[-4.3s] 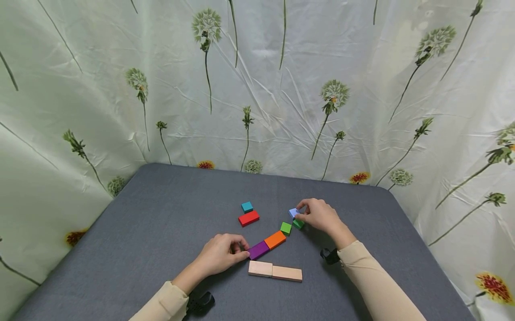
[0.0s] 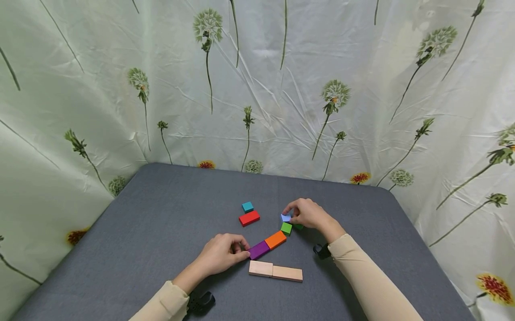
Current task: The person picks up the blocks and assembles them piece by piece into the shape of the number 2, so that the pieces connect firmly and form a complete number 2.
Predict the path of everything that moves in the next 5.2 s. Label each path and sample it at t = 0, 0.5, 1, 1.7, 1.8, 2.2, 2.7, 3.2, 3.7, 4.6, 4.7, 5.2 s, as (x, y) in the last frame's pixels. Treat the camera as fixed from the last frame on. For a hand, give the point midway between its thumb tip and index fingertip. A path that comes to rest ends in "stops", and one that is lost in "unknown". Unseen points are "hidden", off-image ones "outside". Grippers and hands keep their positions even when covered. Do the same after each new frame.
dark green square block: (299, 226) (299, 226) (299, 226) (299, 226) (299, 226) (299, 226) (299, 226) (299, 226) (299, 223) (303, 220) (303, 219) (303, 215)
right hand: (285, 220) (285, 220) (285, 220) (285, 220) (285, 220) (285, 220) (285, 219) (293, 221) (297, 224) (301, 222) (301, 221) (301, 216)

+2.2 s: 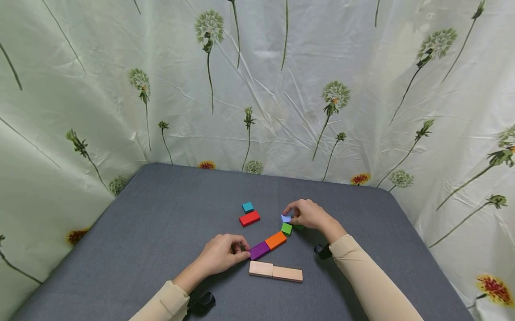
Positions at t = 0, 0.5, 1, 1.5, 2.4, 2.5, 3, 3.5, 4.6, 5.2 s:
dark green square block: (299, 226) (299, 226) (299, 226) (300, 223) (303, 221) (303, 220) (304, 215) (302, 211) (294, 206) (294, 205)
right hand: (286, 220) (285, 220) (293, 222) (297, 225) (301, 222) (301, 222) (301, 217) (300, 212) (293, 207) (296, 206)

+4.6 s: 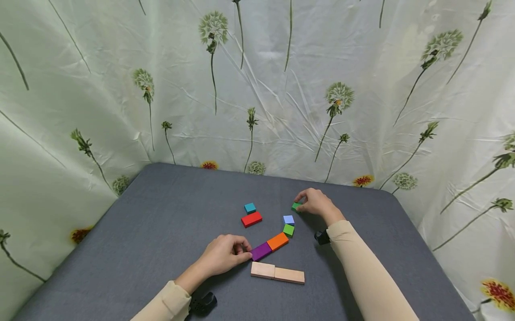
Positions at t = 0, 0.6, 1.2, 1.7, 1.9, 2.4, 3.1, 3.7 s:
dark green square block: (296, 207) (297, 206) (293, 206) (291, 206) (290, 206) (288, 207) stops

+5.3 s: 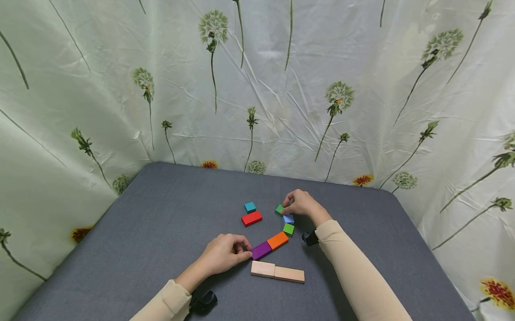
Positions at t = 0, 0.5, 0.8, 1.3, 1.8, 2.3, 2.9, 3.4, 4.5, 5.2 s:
red rectangular block: (252, 218) (252, 218) (252, 218) (252, 218) (252, 218) (252, 218) (252, 219) (254, 218) (259, 208) (264, 206)
right hand: (280, 212) (280, 212) (280, 213) (281, 212) (278, 209) (263, 215) (254, 218) (257, 218) (262, 210) (268, 209)

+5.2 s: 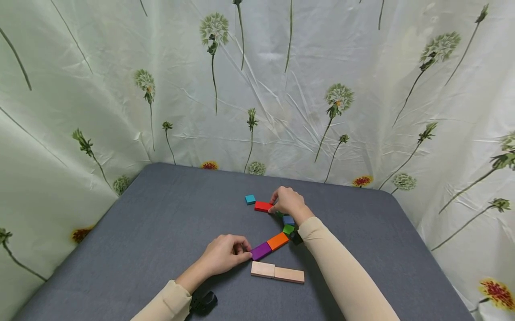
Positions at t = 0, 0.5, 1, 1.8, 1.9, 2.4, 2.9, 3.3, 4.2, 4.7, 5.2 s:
right hand: (268, 210) (270, 210) (270, 210) (271, 211) (271, 211) (271, 211) (271, 210) (270, 205) (255, 202) (250, 200) (247, 199)

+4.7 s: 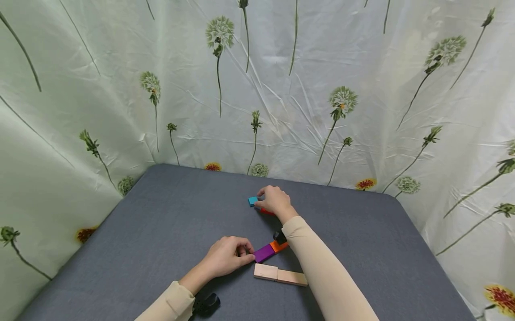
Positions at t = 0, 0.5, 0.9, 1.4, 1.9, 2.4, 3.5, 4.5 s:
right hand: (254, 201) (250, 200) (251, 201) (249, 203) (248, 207) stops

